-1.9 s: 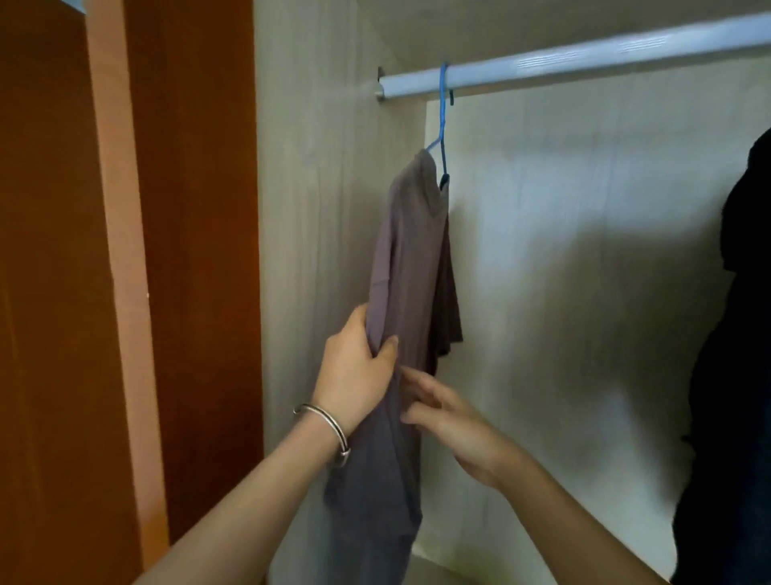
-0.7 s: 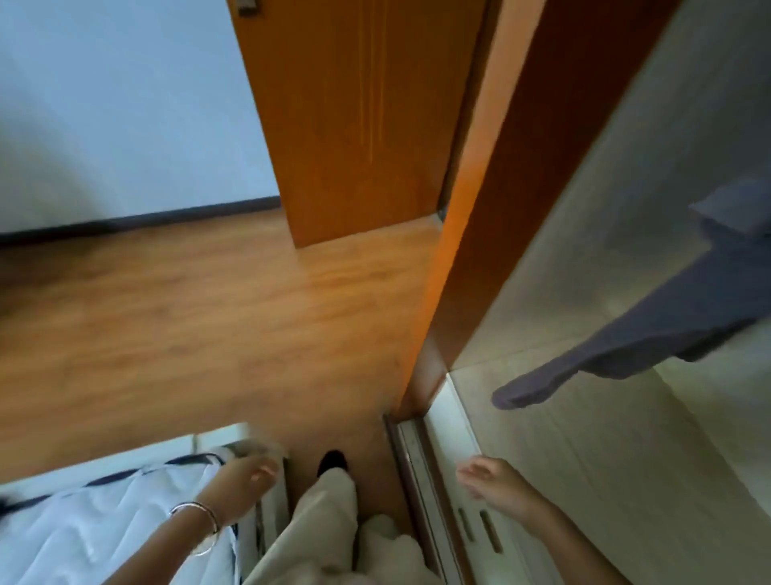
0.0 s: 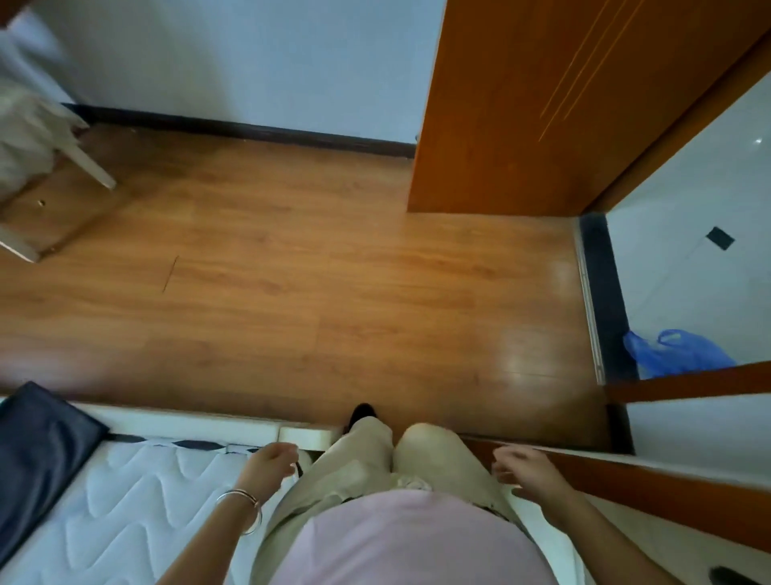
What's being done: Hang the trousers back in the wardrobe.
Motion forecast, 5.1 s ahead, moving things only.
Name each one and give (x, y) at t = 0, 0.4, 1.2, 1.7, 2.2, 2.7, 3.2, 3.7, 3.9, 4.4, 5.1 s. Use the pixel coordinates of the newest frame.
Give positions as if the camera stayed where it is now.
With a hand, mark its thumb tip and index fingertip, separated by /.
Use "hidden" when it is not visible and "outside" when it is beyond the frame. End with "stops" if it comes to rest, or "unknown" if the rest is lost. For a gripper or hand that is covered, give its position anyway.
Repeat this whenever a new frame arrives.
left hand: (299, 461)/(299, 461) (280, 397)/(288, 395) (167, 353)/(193, 369) outside/(10, 312) outside outside outside outside outside outside outside
right hand: (497, 457)/(491, 465) (482, 334)/(475, 344) (223, 170)/(227, 181) (105, 144)/(114, 152) outside outside outside outside outside outside outside

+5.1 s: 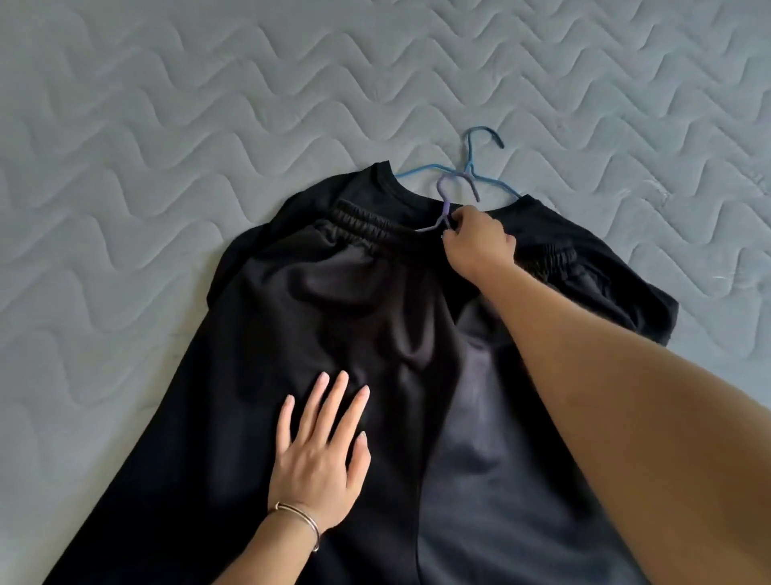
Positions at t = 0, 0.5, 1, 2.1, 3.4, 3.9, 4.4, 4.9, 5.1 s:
black drawstring trousers on a purple hanger: (410, 434) outside hidden hidden hidden hidden hidden hidden hidden
left hand: (358, 429)/(359, 390) (373, 453)/(374, 400) unknown
right hand: (449, 227)/(451, 218) (569, 275)/(535, 265) unknown

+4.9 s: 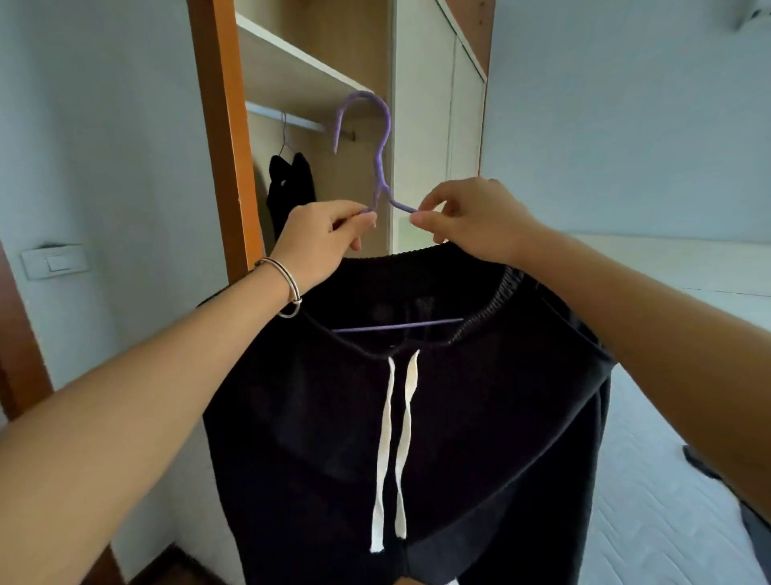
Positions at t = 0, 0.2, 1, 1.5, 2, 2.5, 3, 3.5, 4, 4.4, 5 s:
black drawstring trousers on a purple hanger: (404, 434) (425, 407) (415, 298) (395, 274) (378, 260) (360, 224) (334, 219) (299, 195) (297, 191) (298, 196) (308, 195)
navy printed shorts on a purple hanger: (290, 187) (290, 187) (290, 187) (290, 187) (290, 187) (290, 187) (290, 187) (290, 187) (290, 187) (290, 187) (330, 198)
left hand: (372, 205)/(379, 214) (393, 213)/(396, 213) (374, 241)/(361, 253) (343, 210)/(334, 202) (326, 195)/(327, 217) (346, 178)/(337, 189) (296, 171)/(298, 182) (267, 136)/(265, 133) (296, 130)/(294, 141) (292, 147)/(298, 149) (310, 153)/(311, 152)
right hand: (405, 209)/(412, 210) (413, 210)/(404, 215) (412, 192)/(406, 193) (391, 186)/(388, 188) (381, 188)/(376, 189) (356, 175)/(353, 176) (355, 196)/(348, 200) (311, 154)/(307, 156) (299, 152)/(294, 150) (304, 145)/(302, 152) (334, 159)/(324, 158)

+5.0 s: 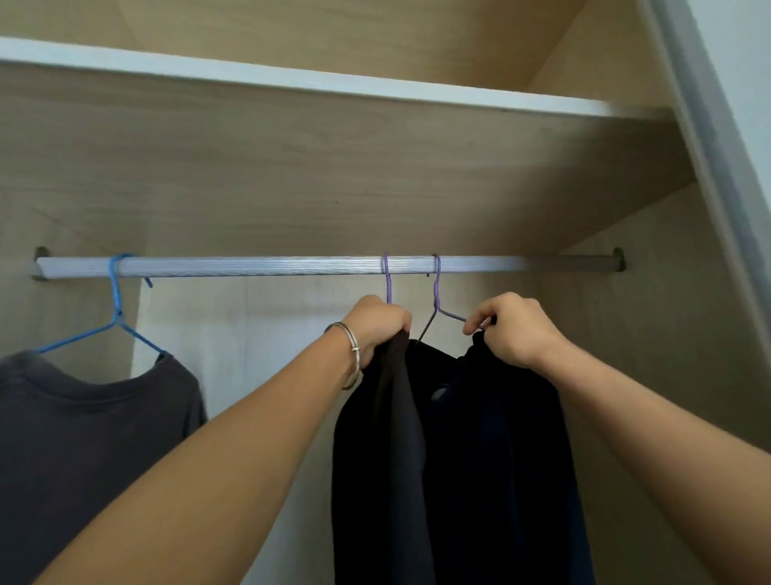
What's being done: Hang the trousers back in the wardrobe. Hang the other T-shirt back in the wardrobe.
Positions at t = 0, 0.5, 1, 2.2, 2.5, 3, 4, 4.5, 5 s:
black drawstring trousers on a purple hanger: (383, 464) (505, 485) (546, 556) (522, 559) (522, 571) outside outside hidden hidden
navy printed shorts on a purple hanger: (500, 458) (624, 483) (647, 551) (691, 552) (696, 575) outside hidden hidden hidden
left hand: (402, 331)/(399, 328) (488, 318)/(481, 321) (566, 390)/(497, 325) outside outside outside unknown
right hand: (498, 331)/(460, 335) (562, 332)/(528, 331) (581, 369)/(586, 360) outside outside outside unknown

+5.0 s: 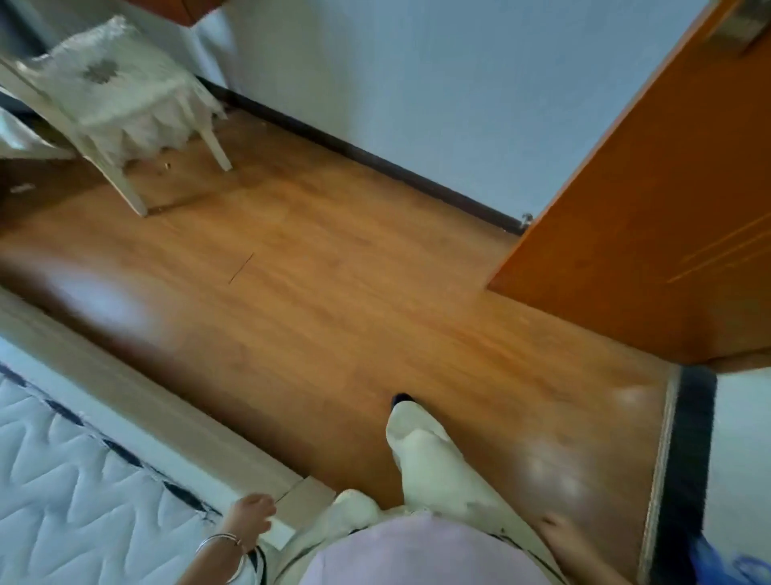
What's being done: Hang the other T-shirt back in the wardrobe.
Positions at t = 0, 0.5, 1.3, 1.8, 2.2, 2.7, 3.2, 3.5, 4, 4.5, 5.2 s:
left hand: (269, 507)/(275, 503) (275, 452)/(283, 453) (92, 311)/(100, 312) (47, 282)/(57, 280) (51, 348)/(44, 335) outside outside outside outside outside unknown
right hand: (525, 514)/(516, 523) (443, 321)/(442, 330) (225, 175)/(223, 177) (39, 141)/(46, 145) outside outside outside outside outside outside unknown

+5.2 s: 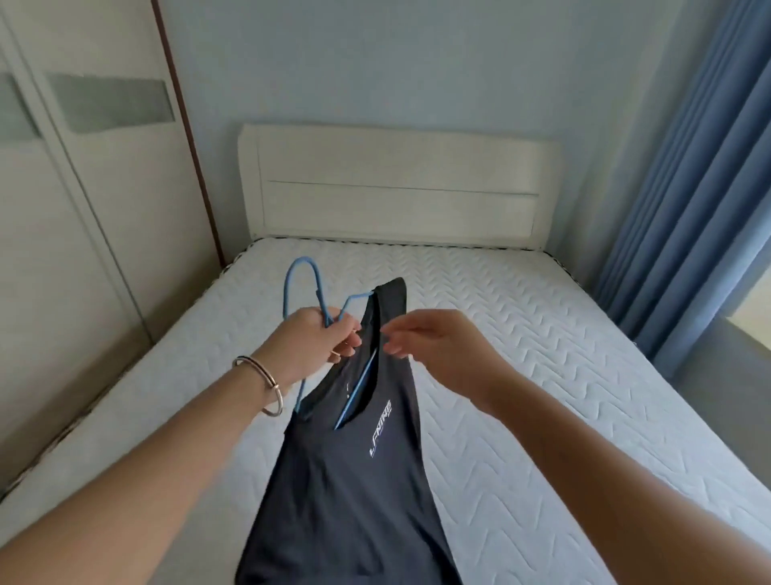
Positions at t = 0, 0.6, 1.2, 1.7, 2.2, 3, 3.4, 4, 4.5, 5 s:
black Li-Ning T-shirt on a blue hanger: (355, 482) hidden hidden hidden hidden hidden hidden outside hidden hidden

